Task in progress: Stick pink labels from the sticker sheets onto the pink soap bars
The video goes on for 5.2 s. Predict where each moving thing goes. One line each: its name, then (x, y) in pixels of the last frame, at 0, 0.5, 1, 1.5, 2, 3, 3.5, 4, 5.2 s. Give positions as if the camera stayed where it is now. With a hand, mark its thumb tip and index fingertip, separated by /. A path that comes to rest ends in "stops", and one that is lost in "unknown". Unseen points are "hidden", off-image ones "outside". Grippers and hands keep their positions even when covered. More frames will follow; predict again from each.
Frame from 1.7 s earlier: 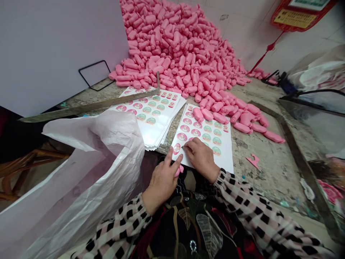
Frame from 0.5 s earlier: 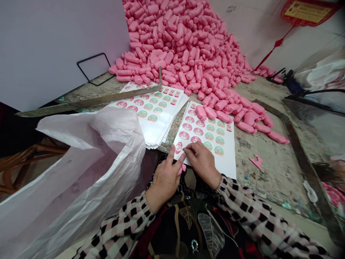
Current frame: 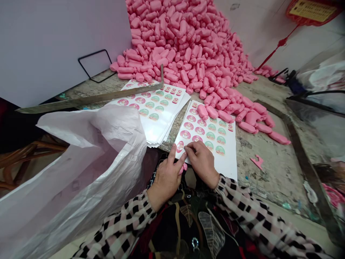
pink soap bar: (183, 168) (184, 168) (185, 168) (172, 171) (178, 166) (179, 168) (198, 173) (266, 212) hidden
pink oval label: (180, 146) (180, 146) (181, 145) (192, 144) (181, 167) (180, 169) (199, 172) (267, 216) hidden
left hand: (179, 169)/(187, 153) (180, 169)/(186, 152) (179, 169)/(187, 151) (180, 169)/(178, 153) (176, 146)/(191, 154) (177, 147)/(192, 156) (210, 173)/(202, 151) (213, 192)/(214, 175) (192, 180)/(190, 172)
right hand: (188, 148)/(187, 150) (185, 145)/(188, 149) (185, 142)/(189, 145) (197, 143)/(201, 146) (189, 167)/(194, 167) (188, 170)/(191, 162) (203, 165)/(199, 168) (265, 205)/(263, 206) (226, 172)/(215, 163)

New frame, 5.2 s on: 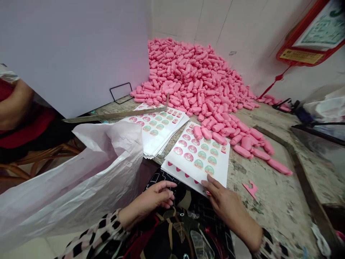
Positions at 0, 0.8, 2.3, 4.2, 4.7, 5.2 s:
partly used sticker sheet: (198, 155) (198, 157) (175, 168) hidden (150, 131) (152, 128)
left hand: (175, 193)/(177, 187) (187, 166)/(191, 170) (150, 152)/(150, 143) (121, 155)/(127, 141) (124, 156)/(131, 143) (134, 158)/(142, 148)
right hand: (212, 192)/(204, 183) (199, 140)/(196, 134) (206, 168)/(210, 175) unknown

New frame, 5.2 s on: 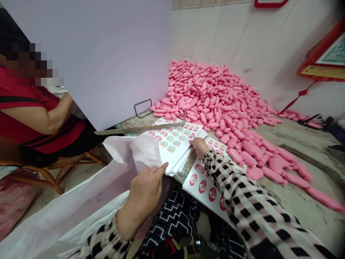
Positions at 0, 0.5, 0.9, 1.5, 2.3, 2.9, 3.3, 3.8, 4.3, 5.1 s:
pink soap bar: (255, 173) (255, 173) (255, 173) (261, 180) (255, 186) (260, 193) (258, 194) stops
left hand: (160, 175)/(167, 164) (184, 186)/(186, 171) (201, 197)/(203, 187) (225, 202)/(229, 197) (249, 183)/(246, 182) (254, 197)/(254, 189) (255, 201)/(254, 187) stops

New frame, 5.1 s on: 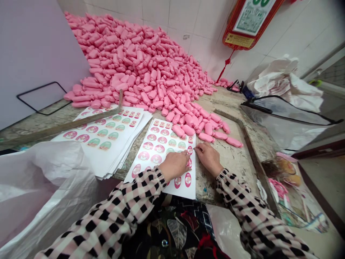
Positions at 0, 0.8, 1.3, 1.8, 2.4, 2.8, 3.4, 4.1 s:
pink soap bar: (189, 163) (189, 163) (189, 163) (189, 165) (190, 165) (187, 165) (172, 165) (172, 167)
pink oval label: (190, 150) (190, 150) (190, 150) (190, 150) (191, 147) (196, 148) (174, 165) (173, 167)
left hand: (190, 169)/(190, 157) (191, 169)/(190, 157) (190, 169)/(191, 157) (193, 172)/(194, 156) (194, 172)/(194, 157) (194, 169)/(193, 156) (167, 146)/(182, 153) (167, 146)/(184, 155)
right hand: (196, 149)/(196, 149) (196, 150)/(196, 151) (196, 150)/(195, 152) (193, 150)/(196, 152) (194, 145)/(197, 148) (201, 148)/(202, 151) (180, 166)/(183, 168) (178, 168)/(180, 170)

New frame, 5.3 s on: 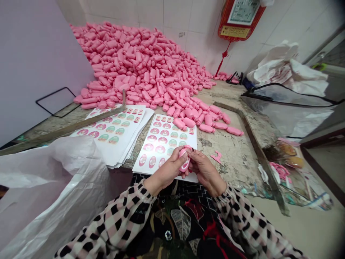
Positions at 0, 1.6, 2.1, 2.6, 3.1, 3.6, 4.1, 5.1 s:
pink soap bar: (206, 128) (205, 127) (194, 161) (182, 163) (191, 168) (192, 168) (192, 168) (190, 163)
pink oval label: hidden (191, 152) (191, 152) (191, 152) (191, 152) (191, 152) (191, 152) (197, 144)
left hand: (188, 154)/(190, 148) (182, 156)/(187, 157) (190, 168)/(189, 153) (190, 169)/(189, 166) (194, 176)/(194, 161) (195, 175)/(196, 159) (195, 175)/(196, 160) (197, 167)/(196, 159)
right hand: (189, 151)/(188, 157) (210, 134)/(207, 128) (203, 162)/(199, 159) (200, 149)/(198, 150) (198, 150)/(198, 151) (198, 152)/(198, 152) (198, 152)/(198, 154) (201, 143)/(205, 146)

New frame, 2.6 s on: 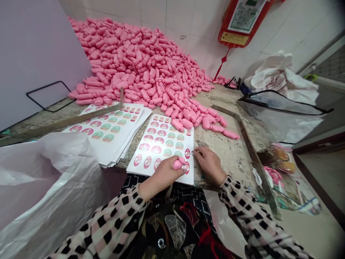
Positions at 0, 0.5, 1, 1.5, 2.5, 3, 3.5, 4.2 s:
pink soap bar: (178, 164) (187, 170) (187, 169) (187, 170) (187, 165) (173, 155) (173, 155) (172, 158)
pink oval label: (188, 153) (188, 153) (188, 153) (188, 153) (194, 146) (174, 153) (172, 155) (174, 156)
left hand: (186, 170)/(185, 168) (190, 177)/(190, 163) (190, 177)/(192, 161) (190, 177)/(192, 162) (193, 169)/(192, 160) (169, 138)/(183, 145) (166, 137)/(182, 145) (181, 163)/(183, 149)
right hand: (196, 151)/(195, 152) (195, 151)/(194, 153) (195, 153)/(194, 154) (194, 153)/(194, 155) (198, 145)/(201, 148) (180, 153)/(182, 156) (176, 154)/(180, 157) (182, 158)/(184, 160)

